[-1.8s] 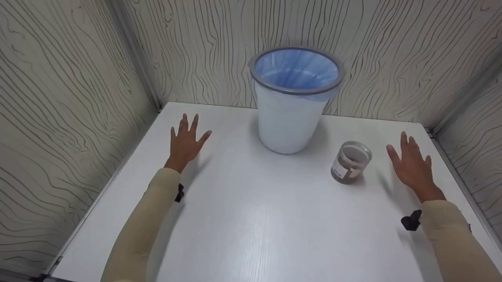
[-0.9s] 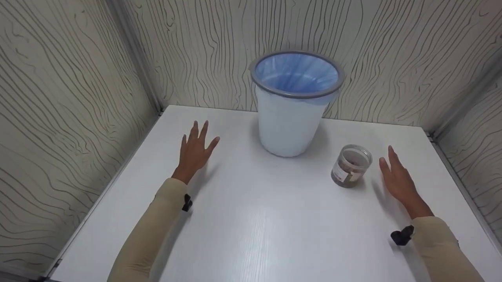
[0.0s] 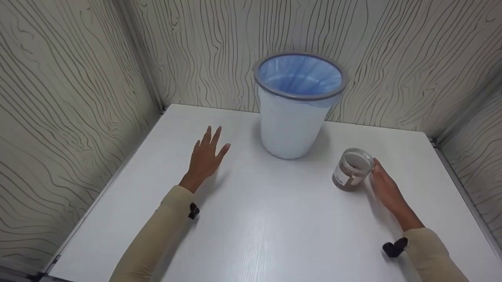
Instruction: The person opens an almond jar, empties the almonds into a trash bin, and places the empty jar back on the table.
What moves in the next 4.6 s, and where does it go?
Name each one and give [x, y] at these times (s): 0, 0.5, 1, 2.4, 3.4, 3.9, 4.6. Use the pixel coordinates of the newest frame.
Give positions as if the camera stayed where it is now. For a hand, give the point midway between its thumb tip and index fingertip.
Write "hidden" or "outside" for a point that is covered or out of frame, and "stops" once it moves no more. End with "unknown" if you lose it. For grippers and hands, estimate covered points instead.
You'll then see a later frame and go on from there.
clear almond jar with lid: [352, 170] [352, 170] [352, 170] [353, 170] [349, 172] [347, 173] [341, 172]
right hand: [381, 169] [376, 173] [361, 180] [355, 176] [350, 178] [348, 177] [343, 178]

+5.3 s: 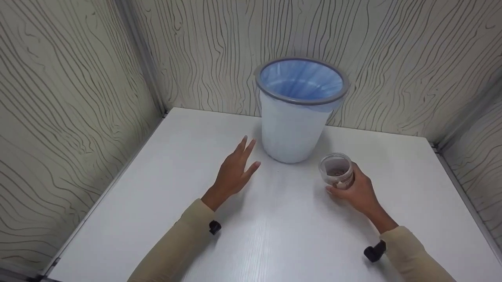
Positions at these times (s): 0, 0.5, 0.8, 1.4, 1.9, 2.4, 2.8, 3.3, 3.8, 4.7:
clear almond jar with lid: [337, 172] [335, 169] [330, 171] [321, 171] [319, 168] [316, 168] [313, 168] [308, 167] [307, 166] [304, 165]
left hand: [264, 157] [269, 160] [273, 162] [279, 162] [284, 163] [288, 164] [293, 165] [296, 166] [299, 169] [305, 168]
right hand: [340, 181] [338, 177] [334, 177] [326, 177] [326, 175] [323, 175] [320, 174] [317, 174] [317, 172] [311, 170]

